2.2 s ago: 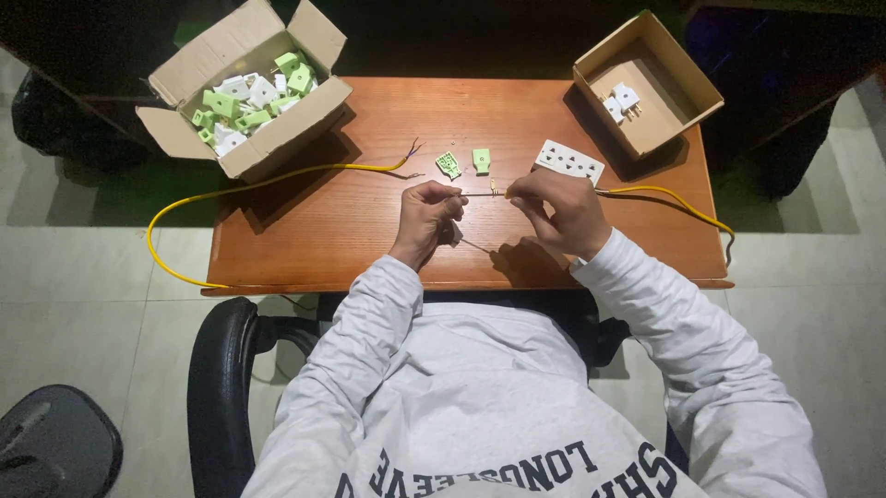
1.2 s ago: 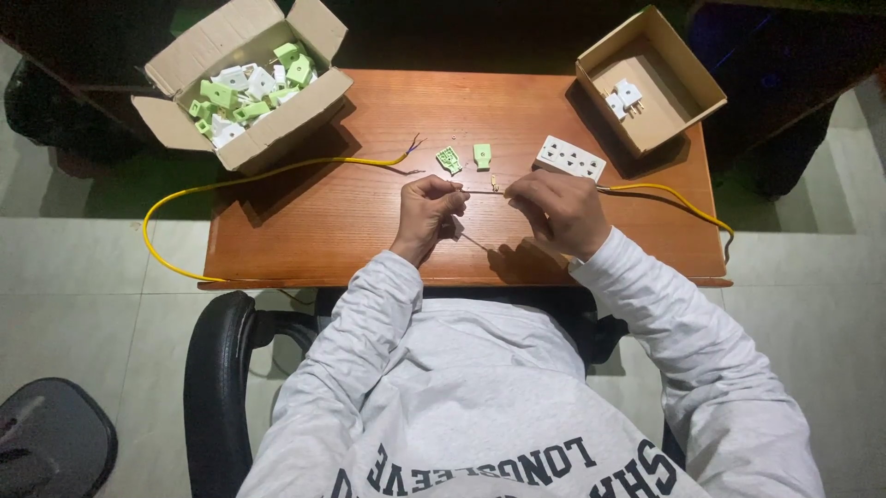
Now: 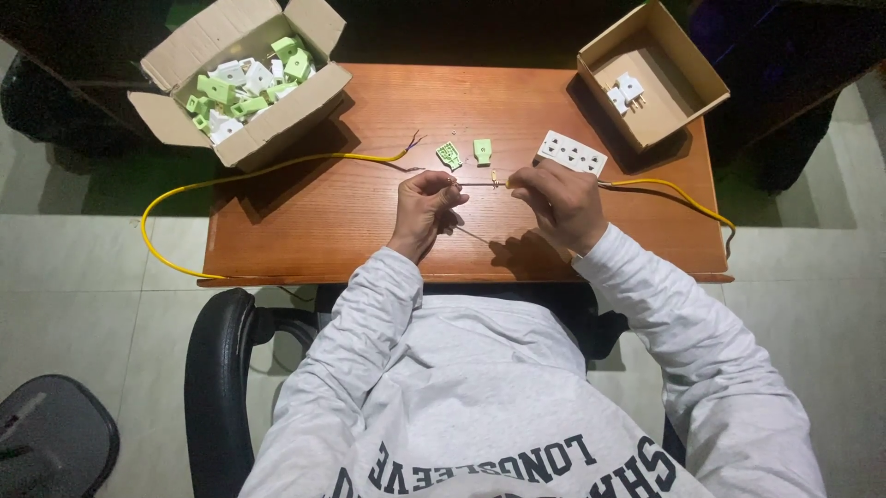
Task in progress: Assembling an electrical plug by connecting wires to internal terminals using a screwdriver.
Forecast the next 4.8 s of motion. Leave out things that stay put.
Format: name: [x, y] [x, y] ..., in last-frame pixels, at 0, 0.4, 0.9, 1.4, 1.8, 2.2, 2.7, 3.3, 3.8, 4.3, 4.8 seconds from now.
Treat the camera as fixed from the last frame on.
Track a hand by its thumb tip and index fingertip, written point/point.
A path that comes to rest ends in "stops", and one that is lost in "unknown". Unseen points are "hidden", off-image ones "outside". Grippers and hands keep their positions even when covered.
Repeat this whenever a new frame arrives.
yellow and red screwdriver: [504, 184] [504, 183] [505, 180] [506, 177] [505, 180] [506, 179] [504, 180] [503, 177] [536, 155] [540, 155] [532, 168]
brass plug pin: [494, 180] [494, 180] [494, 180] [494, 180] [494, 180] [494, 180] [494, 180] [494, 180] [494, 180] [491, 184] [473, 164]
left hand: [462, 189]/[454, 184] [461, 189]/[454, 187] [461, 189]/[451, 188] [458, 188]/[451, 186] [460, 188]/[452, 186] [460, 188]/[453, 185] [461, 190]/[454, 186] [462, 182]/[455, 178] [481, 188]/[482, 171] [495, 182]/[494, 177] [483, 181]/[468, 163]
right hand: [510, 189]/[509, 182] [517, 186]/[511, 176] [507, 185]/[530, 170] [506, 183]/[527, 170] [511, 178]/[531, 173] [509, 183]/[530, 172] [513, 175]/[525, 164] [511, 178]/[520, 169] [548, 152]/[554, 146] [553, 152]/[560, 146] [540, 165]/[545, 158]

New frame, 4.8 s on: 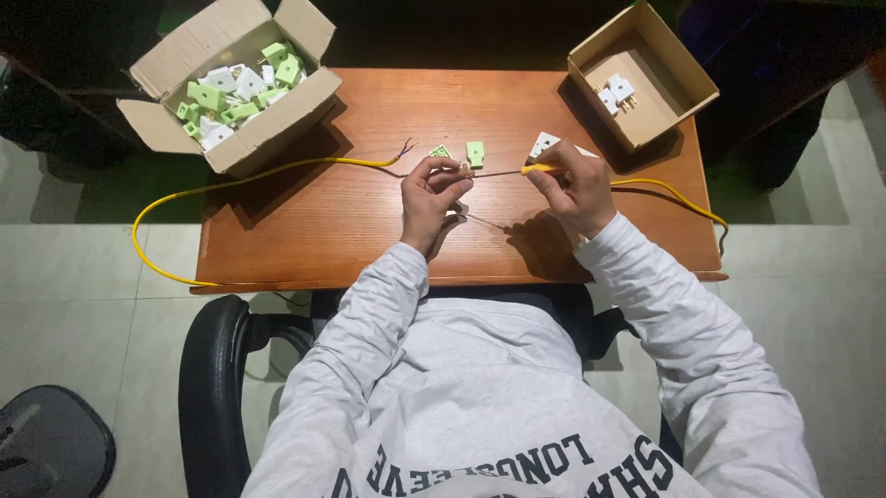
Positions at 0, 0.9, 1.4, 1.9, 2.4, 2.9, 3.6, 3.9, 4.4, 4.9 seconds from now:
yellow and red screwdriver: [523, 170] [521, 174] [517, 173] [519, 173] [517, 171] [517, 171] [514, 175] [511, 174] [515, 172] [507, 182]
brass plug pin: [464, 167] [469, 174] [466, 173] [467, 174] [467, 174] [467, 175] [464, 173] [457, 167] [447, 145] [445, 141]
left hand: [475, 184]/[460, 166] [477, 183]/[472, 171] [469, 180]/[464, 170] [473, 182]/[467, 172] [472, 181]/[466, 170] [473, 182]/[467, 172] [469, 180]/[463, 170] [465, 178]/[460, 166] [448, 168]/[446, 144] [451, 167]/[459, 161]
right hand: [531, 167]/[536, 160] [527, 170]/[531, 163] [524, 171]/[543, 164] [520, 170]/[540, 156] [516, 174]/[538, 158] [518, 170]/[537, 164] [516, 171]/[535, 172] [512, 173]/[532, 176] [523, 173]/[519, 170] [511, 206]/[509, 191]

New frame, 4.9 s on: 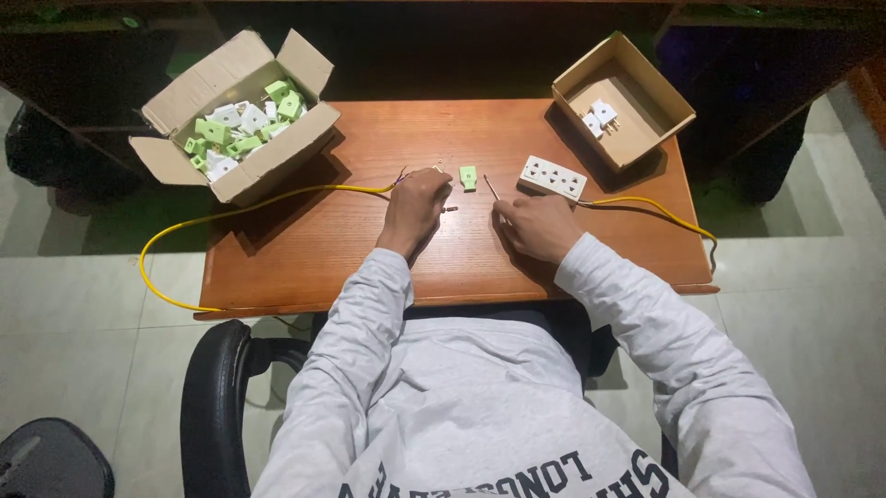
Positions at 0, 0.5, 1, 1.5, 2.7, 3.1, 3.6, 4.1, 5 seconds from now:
yellow and red screwdriver: [500, 203] [511, 233] stops
brass plug pin: [439, 166] [448, 177] [458, 188] [468, 198] [475, 192] [477, 207] stops
left hand: [446, 190]/[453, 185] [463, 220]/[478, 215] [456, 222]/[474, 215] [450, 220]/[472, 208] [465, 207]/[456, 190] [460, 215]/[462, 200] [457, 214]/[461, 198] [444, 230]/[451, 215] [462, 221]/[455, 187]
right hand: [504, 226]/[502, 212] [476, 217]/[465, 196] [471, 214]/[462, 203] [471, 209]/[469, 205] [484, 195]/[485, 193] [484, 206]/[483, 200] [482, 204]/[488, 205] [485, 200]/[482, 193] [485, 194]/[483, 190]

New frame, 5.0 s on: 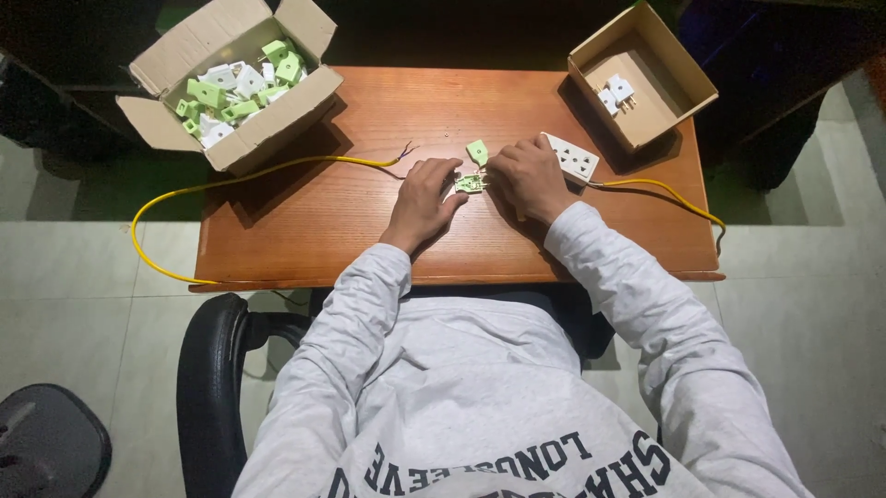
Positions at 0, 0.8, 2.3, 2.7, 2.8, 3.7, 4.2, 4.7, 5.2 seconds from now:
green plug base half: [469, 184] [470, 183] [462, 188] [462, 190] [462, 190] [470, 192] [464, 187] [446, 169] [442, 166]
green plug cover half: [478, 152] [478, 152] [467, 178] [465, 183] [464, 184] [471, 185] [464, 183] [447, 165] [443, 163]
brass plug pin: [460, 176] [475, 175] hidden hidden hidden hidden hidden [444, 156] [435, 153]
brass plug pin: [479, 190] [480, 190] hidden hidden hidden hidden hidden [451, 157] [443, 153]
small screw: [447, 133] [447, 133] [447, 133] [447, 133] [447, 133] [447, 133] [447, 133] [450, 146] [452, 158]
left hand: [467, 198]/[462, 162] [463, 194]/[465, 168] [461, 196]/[463, 159] [461, 196]/[463, 164] [461, 195]/[464, 166] [464, 203]/[461, 188] [468, 196]/[463, 181] [449, 179]/[453, 164] [446, 174]/[441, 157]
right hand: [492, 171]/[490, 166] [488, 172]/[493, 174] [478, 190]/[490, 178] [478, 197]/[486, 181] [478, 198]/[484, 182] [472, 200]/[475, 181] [475, 184]/[466, 162] [447, 137]/[453, 145] [445, 164]/[442, 159]

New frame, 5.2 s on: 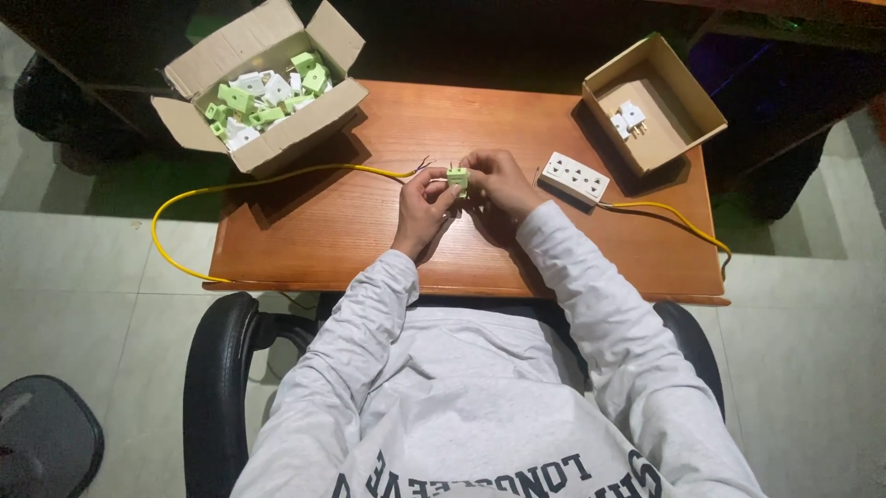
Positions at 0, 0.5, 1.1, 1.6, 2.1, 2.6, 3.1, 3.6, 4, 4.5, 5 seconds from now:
yellow and red screwdriver: hidden hidden hidden hidden [505, 201] [513, 201] [495, 199] [482, 205] [487, 202] [491, 197] [494, 194]
left hand: [460, 188]/[456, 171] [463, 192]/[461, 174] [460, 188]/[451, 171] [462, 189]/[459, 177] [469, 194]/[458, 188] stops
right hand: [460, 178]/[457, 173] [466, 179]/[461, 178] [459, 181]/[452, 173] [456, 185]/[455, 167] [500, 216]/[500, 194] [520, 216]/[513, 196] [493, 200]/[494, 204] [476, 216]/[466, 208] [478, 211]/[494, 205] [482, 205]/[507, 197] [485, 207]/[504, 187]

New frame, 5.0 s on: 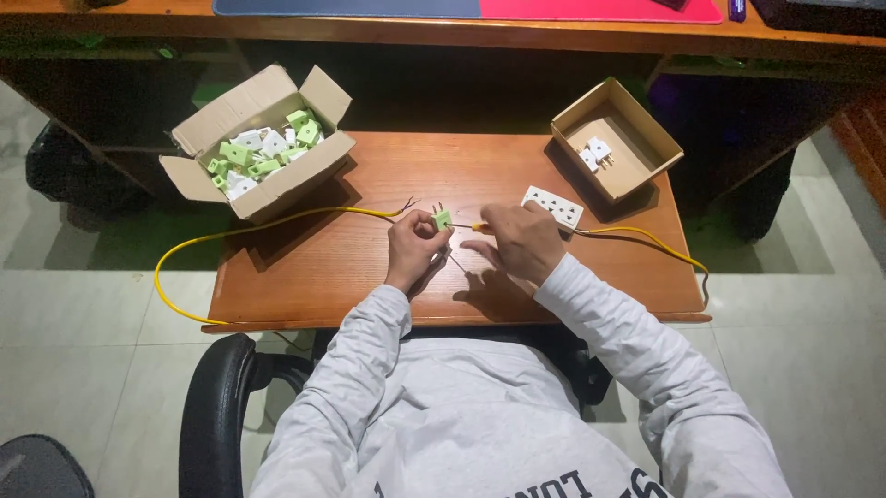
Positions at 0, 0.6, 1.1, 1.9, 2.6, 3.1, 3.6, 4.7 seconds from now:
small screw: [444, 221] [444, 221] [443, 220] [443, 220] [442, 220] [441, 222] [441, 223] [429, 212]
left hand: [450, 233]/[440, 225] [450, 232]/[440, 224] [449, 232]/[439, 224] [446, 231]/[438, 223] [444, 231]/[435, 224] [441, 232]/[433, 225] [441, 232]/[434, 226] [435, 221]/[424, 218]
right hand: [468, 239]/[486, 220] [472, 237]/[486, 227] [472, 233]/[481, 214] [468, 238]/[476, 231] [472, 239]/[489, 233] [470, 245]/[482, 243] [471, 244]/[474, 230] [486, 210]/[482, 207]

